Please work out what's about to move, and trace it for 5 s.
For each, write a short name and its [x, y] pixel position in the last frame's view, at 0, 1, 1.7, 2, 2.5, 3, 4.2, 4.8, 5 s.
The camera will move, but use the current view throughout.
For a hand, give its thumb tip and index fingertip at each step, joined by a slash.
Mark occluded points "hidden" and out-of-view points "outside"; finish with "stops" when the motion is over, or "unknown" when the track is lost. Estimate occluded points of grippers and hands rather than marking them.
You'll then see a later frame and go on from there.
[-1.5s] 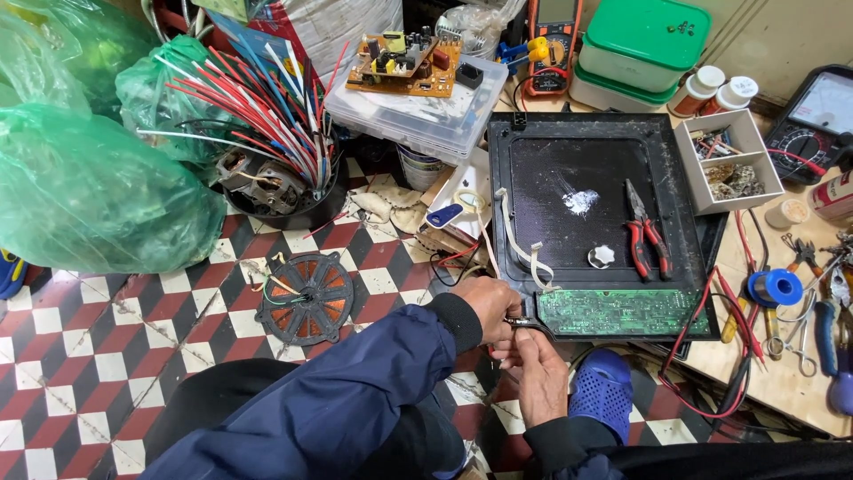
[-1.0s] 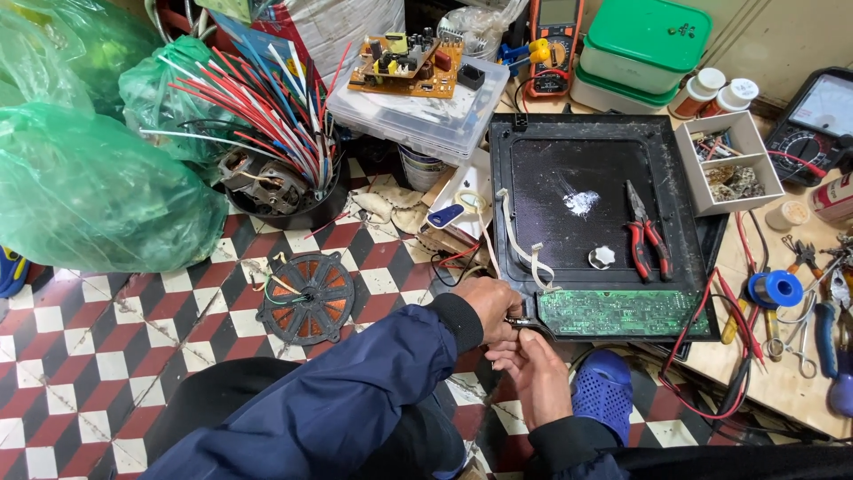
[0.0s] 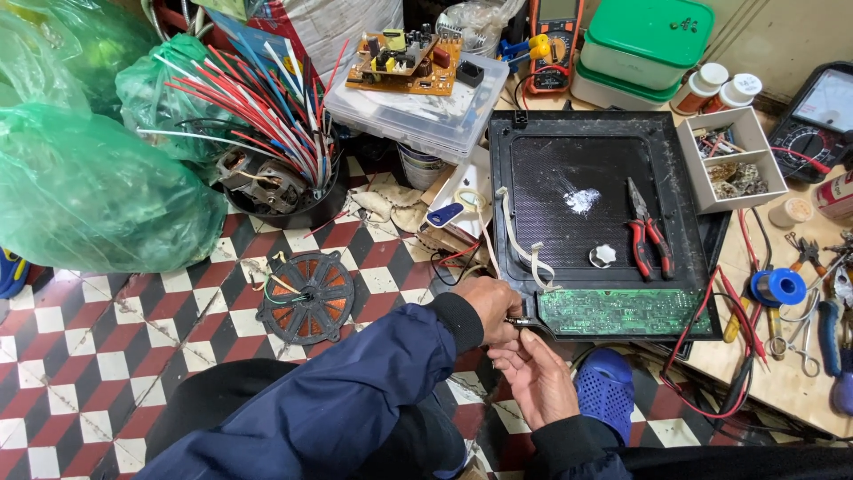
red-handled needle-nose pliers: [645, 228] [645, 228] [645, 228] [645, 228] [648, 211] [564, 387] [541, 379] stops
right hand: [528, 336]/[512, 336] [523, 337]/[509, 336] [524, 338]/[506, 339] [607, 321]/[594, 331] [646, 221]/[657, 225] [561, 404]/[546, 407] [541, 402]/[560, 377] [535, 402]/[552, 381] [533, 397]/[520, 401]

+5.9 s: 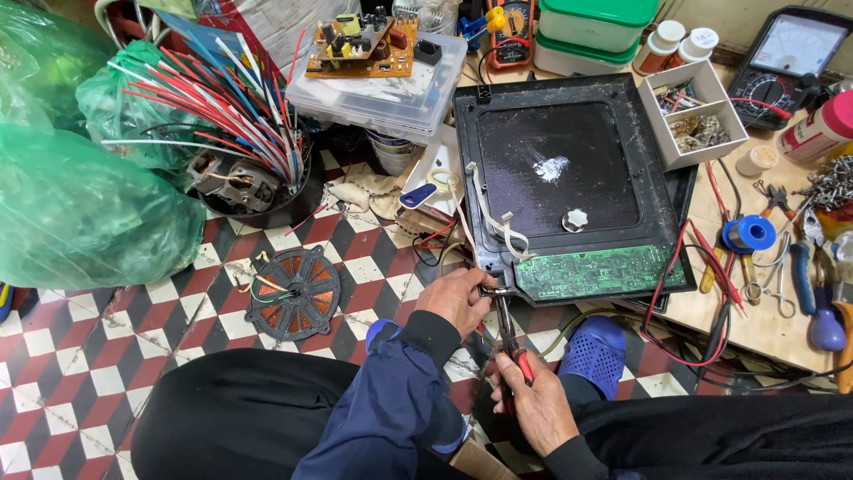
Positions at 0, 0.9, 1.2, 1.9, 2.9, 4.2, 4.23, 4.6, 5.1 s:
right hand: [503, 359]/[493, 366] [510, 357]/[485, 360] [506, 361]/[496, 367] [504, 358]/[494, 365] [505, 360]/[497, 368] [508, 361]/[522, 346] [508, 362]/[522, 346] [506, 361]/[519, 347] [501, 358]/[494, 365]

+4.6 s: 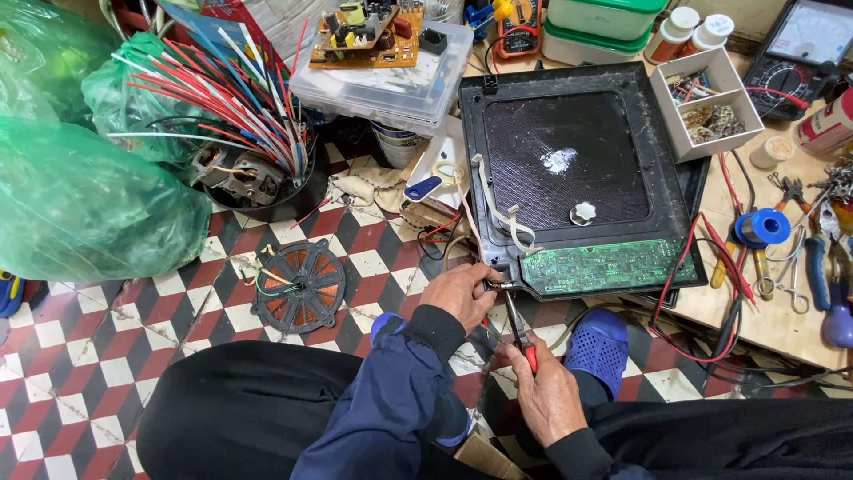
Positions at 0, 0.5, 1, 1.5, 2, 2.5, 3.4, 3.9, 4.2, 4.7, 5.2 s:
right hand: [512, 353]/[525, 340] [507, 351]/[500, 358] [506, 350]/[487, 351] [516, 347]/[488, 349] [507, 353]/[499, 360] [507, 353]/[497, 357] [504, 352]/[496, 359] [506, 350]/[489, 347] [510, 350]/[487, 347] [510, 356]/[501, 352] [509, 354]/[505, 345]

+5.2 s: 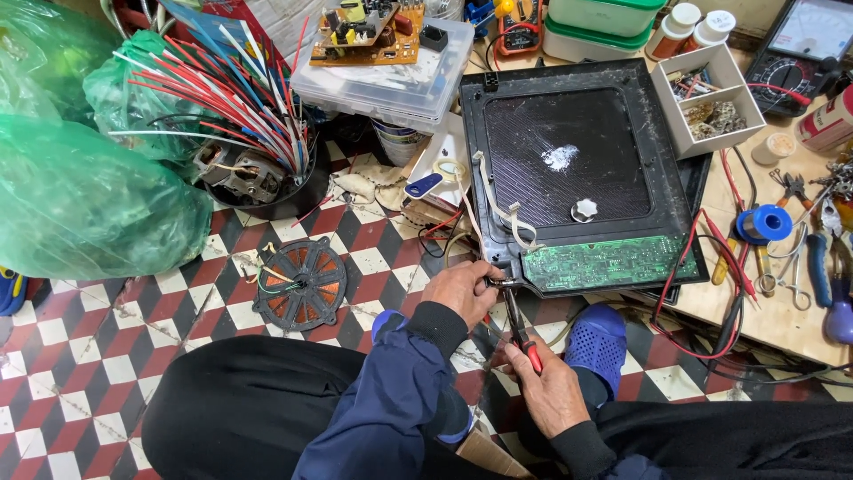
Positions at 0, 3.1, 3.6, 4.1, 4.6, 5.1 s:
left hand: [487, 293]/[497, 280] [489, 217]/[472, 212] [493, 207]/[477, 204] [505, 225]/[503, 222] [499, 236]/[498, 236] [495, 241]/[492, 241]

